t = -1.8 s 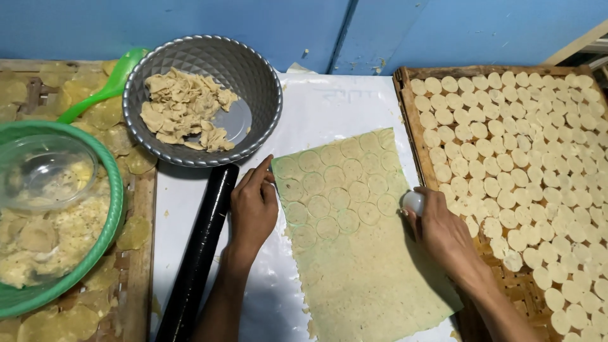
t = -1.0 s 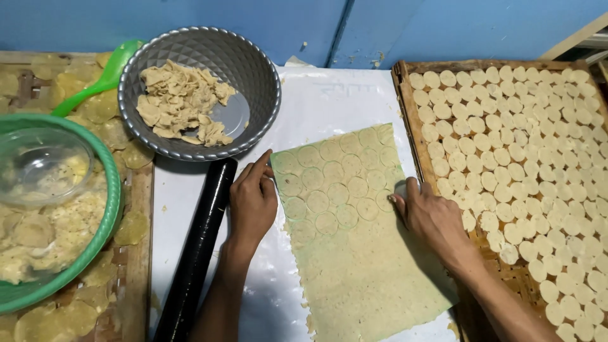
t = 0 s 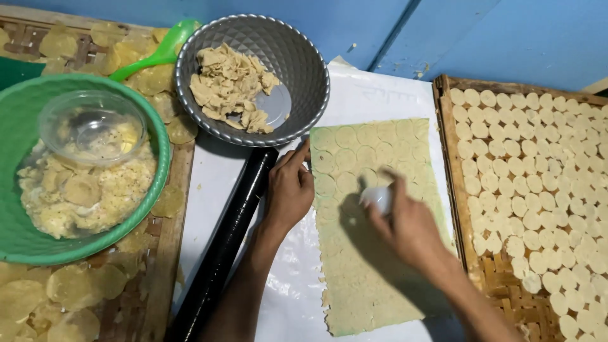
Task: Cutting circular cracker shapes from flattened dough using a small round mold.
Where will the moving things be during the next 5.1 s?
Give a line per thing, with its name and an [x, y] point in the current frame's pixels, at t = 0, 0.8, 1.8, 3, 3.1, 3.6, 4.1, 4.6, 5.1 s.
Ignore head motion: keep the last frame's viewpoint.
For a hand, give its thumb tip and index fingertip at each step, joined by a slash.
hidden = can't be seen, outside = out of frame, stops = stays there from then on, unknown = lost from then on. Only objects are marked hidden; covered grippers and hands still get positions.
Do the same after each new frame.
small white round mold: [377, 199] [325, 222] [349, 223] [375, 221] [374, 218] [373, 221] [401, 223] [395, 217] [395, 217]
right hand: [368, 206]/[383, 174] [317, 230]/[336, 215] [341, 229]/[356, 215] [366, 226]/[383, 206] [362, 221]/[385, 215] [365, 226]/[378, 215] [393, 229]/[409, 209] [387, 222]/[401, 215] [386, 222]/[399, 217]

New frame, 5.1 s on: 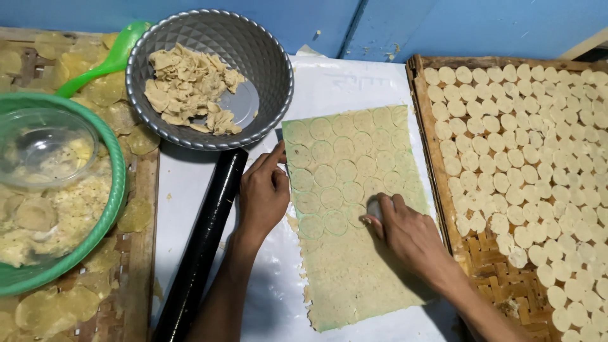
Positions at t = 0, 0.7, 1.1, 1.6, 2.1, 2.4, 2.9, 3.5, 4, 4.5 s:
small white round mold: [376, 208] [400, 200] [396, 203] [424, 211] [416, 201] [408, 195] [424, 192] [305, 250] [302, 249] [337, 249]
left hand: [276, 175]/[283, 145] [279, 175]/[287, 144] [280, 173]/[286, 144] [289, 164]/[289, 164] [278, 158]/[281, 153] [274, 156]/[279, 152] [275, 159]/[280, 153] [280, 164]/[284, 151] stops
right hand: [366, 215]/[381, 207] [393, 203]/[406, 199] [393, 209]/[400, 199] [426, 211]/[435, 207] [414, 206]/[421, 191] [404, 200]/[414, 193] [422, 196]/[426, 187] [296, 262]/[311, 232] [293, 261]/[310, 236] [328, 261]/[341, 233]

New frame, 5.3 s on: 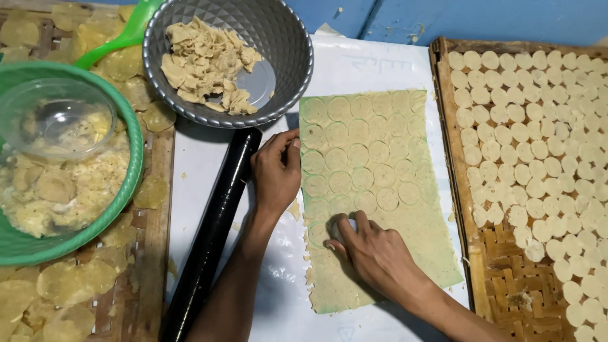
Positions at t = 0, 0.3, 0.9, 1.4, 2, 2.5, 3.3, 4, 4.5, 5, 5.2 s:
small white round mold: [339, 227] [373, 232] [364, 226] [369, 227] [390, 221] [388, 219] [411, 227] [393, 206] [426, 199] [411, 203] [407, 199]
green sheet with flattened dough: [374, 199] [374, 200] [375, 199] [374, 202] [377, 202] [375, 201] [365, 194] [359, 188] [357, 188] [352, 185] [351, 182]
left hand: [296, 145]/[300, 134] [297, 146]/[299, 134] [296, 145]/[300, 133] [294, 147]/[300, 134] [297, 146]/[303, 134] [298, 146]/[303, 133] [292, 138]/[293, 130] [283, 130]/[286, 124] [277, 129]/[280, 123] [272, 127]/[276, 121] [273, 125]/[275, 120]
right hand: [329, 239]/[344, 219] [366, 243]/[382, 218] [356, 236]/[374, 222] [361, 231]/[372, 218] [378, 227]/[404, 216] [379, 226]/[395, 214] [404, 236]/[418, 216] [384, 214]/[396, 202] [423, 207]/[427, 193] [405, 210]/[416, 192] [400, 206]/[418, 201]

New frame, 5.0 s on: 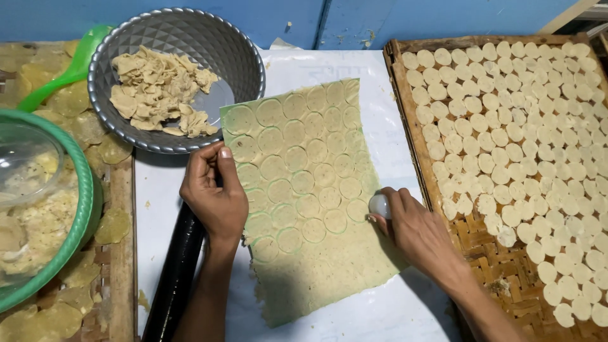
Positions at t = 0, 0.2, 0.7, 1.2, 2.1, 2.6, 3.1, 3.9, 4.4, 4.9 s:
small white round mold: [380, 205] [377, 202] [401, 210] [388, 303] [306, 254] [295, 250] [325, 278] [320, 274] [329, 243] [325, 236]
green sheet with flattened dough: [312, 197] [310, 194] [309, 198] [327, 203] [331, 182] stops
left hand: [224, 150]/[227, 144] [224, 149]/[226, 144] [225, 154]/[223, 147] [240, 174]/[249, 151] [263, 187]/[264, 150] stops
right hand: [374, 213]/[385, 194] [370, 210]/[388, 202] [402, 213]/[411, 198] [394, 300]/[375, 288] [301, 266]/[315, 235] [293, 255]/[309, 236] [315, 293]/[332, 258] [313, 285]/[325, 254] [321, 254]/[333, 225] [318, 244]/[332, 226]

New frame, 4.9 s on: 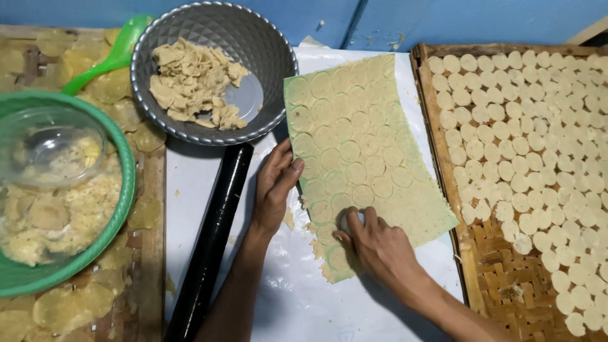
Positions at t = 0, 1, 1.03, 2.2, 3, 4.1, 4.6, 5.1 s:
small white round mold: [347, 221] [401, 227] [399, 225] [365, 213] [383, 209] [402, 206] [399, 206] [389, 196]
green sheet with flattened dough: [361, 168] [363, 173] [362, 172] [358, 166] [352, 167] [357, 165] [347, 162] [348, 155]
left hand: [299, 167]/[299, 138] [301, 183]/[296, 137] [301, 183]/[296, 137] [295, 181]/[292, 138] [290, 175]/[284, 132] [290, 176]/[283, 127] [285, 168]/[278, 136] [285, 164]/[280, 132]
right hand: [340, 228]/[354, 213] [395, 232]/[407, 216] [394, 231]/[407, 215] [354, 219]/[374, 211] [373, 218]/[388, 196] [404, 207]/[410, 199] [392, 214]/[401, 195] [381, 200]/[400, 190]

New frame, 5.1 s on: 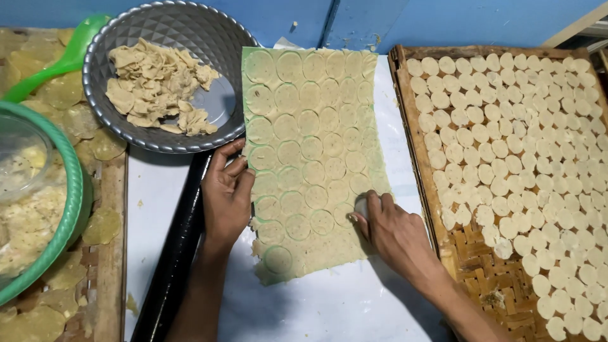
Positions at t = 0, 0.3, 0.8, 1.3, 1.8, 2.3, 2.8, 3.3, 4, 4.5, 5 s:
small white round mold: [363, 206] [360, 203] [397, 209] [387, 204] [392, 283] [375, 253] [325, 248] [318, 239] [338, 240] [331, 236] [366, 231]
left hand: [252, 177]/[246, 143] [250, 174]/[243, 143] [250, 176]/[245, 145] [250, 177]/[245, 146] [252, 181]/[248, 149] [261, 188]/[255, 140] [263, 191]/[257, 146] [261, 188]/[254, 148] [256, 182]/[245, 148] stops
right hand: [354, 211]/[374, 200] [353, 210]/[366, 197] [391, 215]/[400, 197] [385, 211]/[395, 197] [387, 282]/[384, 268] [370, 260]/[391, 241] [316, 260]/[328, 231] [308, 248]/[328, 226] [331, 251]/[341, 222] [323, 249]/[339, 230] [363, 239]/[373, 214]

